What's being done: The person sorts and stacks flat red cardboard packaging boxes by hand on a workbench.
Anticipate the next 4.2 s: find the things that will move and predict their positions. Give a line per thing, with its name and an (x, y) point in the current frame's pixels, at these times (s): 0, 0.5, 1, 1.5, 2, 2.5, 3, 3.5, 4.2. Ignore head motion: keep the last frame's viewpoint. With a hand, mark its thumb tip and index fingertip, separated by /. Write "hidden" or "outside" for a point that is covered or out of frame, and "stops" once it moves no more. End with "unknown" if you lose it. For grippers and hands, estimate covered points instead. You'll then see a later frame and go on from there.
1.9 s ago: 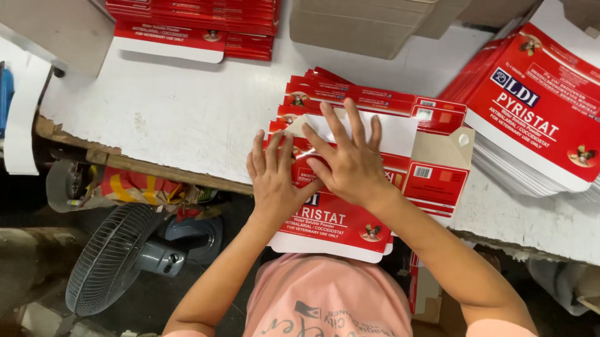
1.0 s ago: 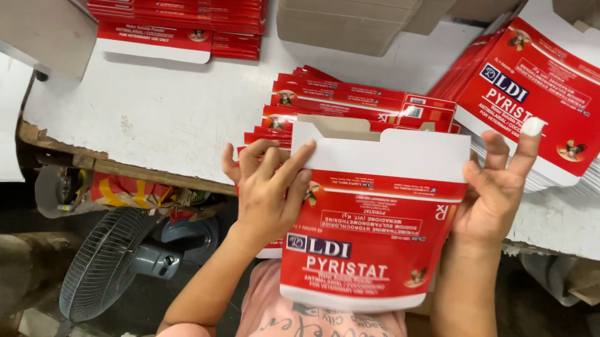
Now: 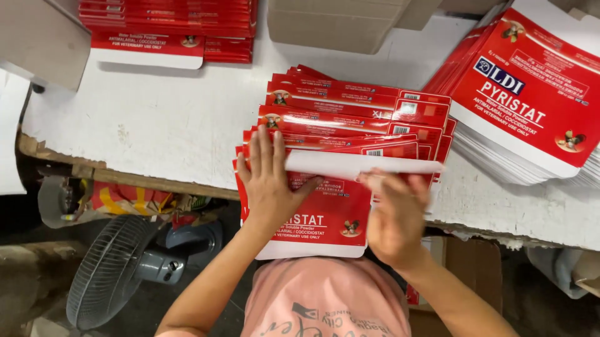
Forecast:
red Pyristat carton: (328, 201) (327, 221) (317, 205) (325, 198) (328, 192) hidden hidden hidden hidden
red Pyristat carton: (530, 86) (530, 86) (530, 86) (530, 86) (521, 99) (328, 193) (308, 212) (316, 216) (320, 188)
left hand: (318, 181)/(274, 132) (312, 186)/(277, 158) (288, 162)/(235, 116) (309, 177)/(318, 154) (317, 185)/(327, 161) (250, 166)/(258, 171) (211, 159)/(243, 117) (230, 157)/(249, 143) (293, 180)/(255, 142)
right hand: (383, 200)/(377, 183) (423, 183)/(436, 146) (414, 158)/(464, 133) (420, 131)/(475, 95) (525, 170)/(535, 166) (437, 158)/(484, 86) (424, 166)/(457, 103) (431, 159)/(422, 139) (408, 155)/(418, 128)

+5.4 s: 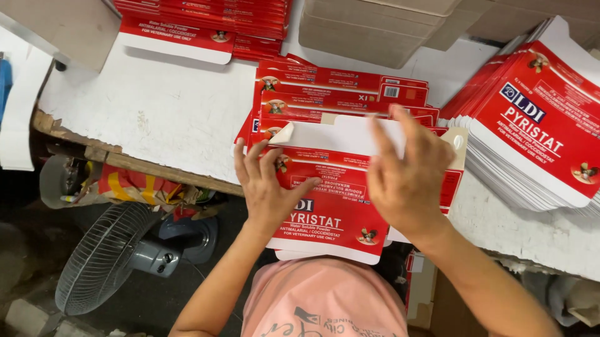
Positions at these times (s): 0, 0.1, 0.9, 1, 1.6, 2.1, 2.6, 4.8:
red Pyristat carton: (342, 192) (341, 192) (361, 213) (365, 217) (357, 222) (342, 204) (354, 212) (340, 214)
left hand: (316, 179)/(277, 146) (318, 179)/(277, 150) (304, 166)/(315, 145) (311, 168)/(320, 142) (296, 166)/(296, 168) (334, 191)/(294, 141) (329, 193)/(271, 140) (340, 201)/(325, 152)
right hand: (376, 158)/(373, 118) (392, 162)/(413, 125) (460, 168)/(529, 131) (458, 172)/(509, 130) (425, 175)/(450, 143) (374, 170)/(378, 142) (487, 169)/(516, 135) unknown

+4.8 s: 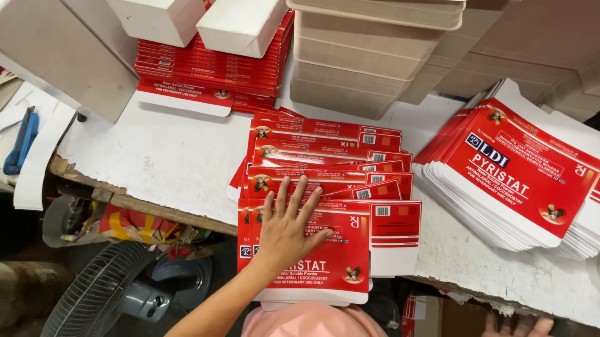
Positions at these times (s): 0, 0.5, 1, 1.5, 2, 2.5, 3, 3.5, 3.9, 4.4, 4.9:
stack of folded red cartons: (323, 183) (323, 183) (323, 183) (323, 183) (323, 183) (322, 200) (330, 205) (326, 252) (325, 259) (377, 135) (367, 244)
left hand: (332, 234)/(318, 189) (336, 233)/(322, 190) (336, 232)/(323, 188) (337, 230)/(322, 187) (339, 228)/(324, 185) (359, 149)/(334, 121) (369, 136)/(344, 122) (342, 255)/(340, 198) (322, 262)/(340, 209) (319, 214)/(289, 112) (320, 220)/(326, 203)

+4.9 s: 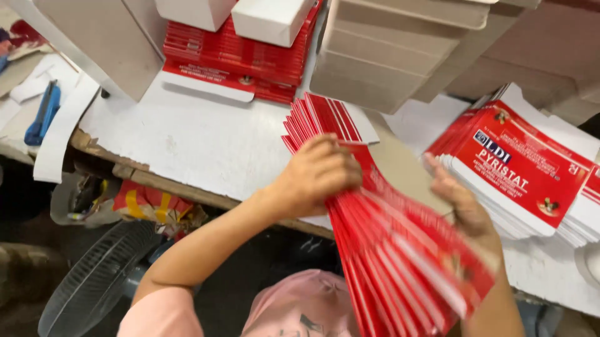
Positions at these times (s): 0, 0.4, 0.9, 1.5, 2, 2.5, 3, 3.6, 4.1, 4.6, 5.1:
stack of folded red cartons: (389, 225) (416, 205) (409, 128) (420, 132) (366, 168) (364, 164) (368, 159) (367, 160) (376, 172) (378, 165) (381, 158)
left hand: (346, 201)/(355, 183) (344, 198)/(345, 147) (364, 191)/(342, 134) (366, 160)/(364, 102) (329, 184)/(373, 119) (298, 191)/(323, 114) (314, 172)/(311, 98) (281, 181)/(275, 98) (297, 201)/(262, 128) (301, 176)/(318, 114) (326, 174)/(340, 103)
right hand: (448, 178)/(434, 161) (547, 168)/(474, 129) (486, 147)/(512, 122) (590, 158)/(565, 133) (386, 214)/(405, 104) (409, 224)/(418, 119) (408, 195)/(439, 119) (437, 224)/(486, 133) (445, 220)/(524, 169) (418, 208)/(464, 115) (418, 192)/(437, 123)

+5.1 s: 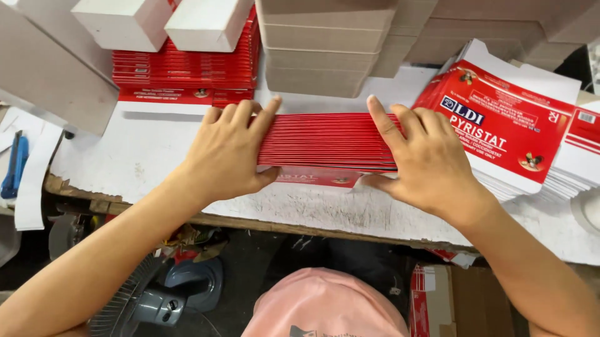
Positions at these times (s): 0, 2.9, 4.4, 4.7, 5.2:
stack of folded red cartons: (328, 148) (363, 241) (357, 245) (362, 241) (362, 243)
purple and yellow cloth: hidden hidden (415, 218) (418, 214) (425, 193)
left hand: (277, 175)/(272, 100) (368, 143)/(372, 142) (358, 128)/(355, 154) (364, 126)/(364, 153) (369, 129)/(369, 154)
right hand: (376, 175)/(373, 101) outside (408, 201)/(436, 162) (417, 202)/(445, 164) (417, 177)/(460, 144)

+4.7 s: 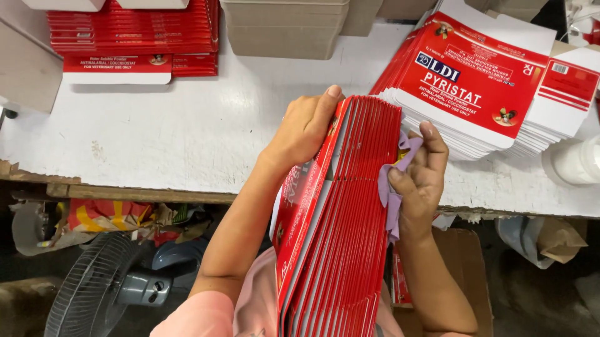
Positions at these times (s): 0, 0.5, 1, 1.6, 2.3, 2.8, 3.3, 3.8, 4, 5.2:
stack of folded red cartons: (337, 215) (338, 218) (339, 215) (332, 220) (336, 218) (328, 221) (326, 221) (334, 215) (336, 214) (328, 217)
purple and yellow cloth: (396, 183) (404, 160) (442, 167) (396, 158) (420, 171) (388, 170) (393, 167) (398, 191) (416, 173) (404, 134)
left hand: (331, 87)/(336, 120) (337, 90)/(342, 120) (335, 88)/(340, 117) (351, 97)/(342, 125) (351, 95)/(345, 119) (354, 97)/(347, 120) (354, 97)/(347, 118) (352, 92)/(342, 116) (353, 91)/(343, 117) (347, 92)/(340, 117)
right hand: (394, 170)/(425, 125) (394, 143)/(440, 101) (432, 171)/(497, 134) (383, 163)/(442, 96) (407, 169)/(443, 137) (386, 171)/(394, 127) (387, 153)/(425, 97) (388, 184)/(429, 128) (407, 169)/(458, 120) (383, 140)/(462, 76)

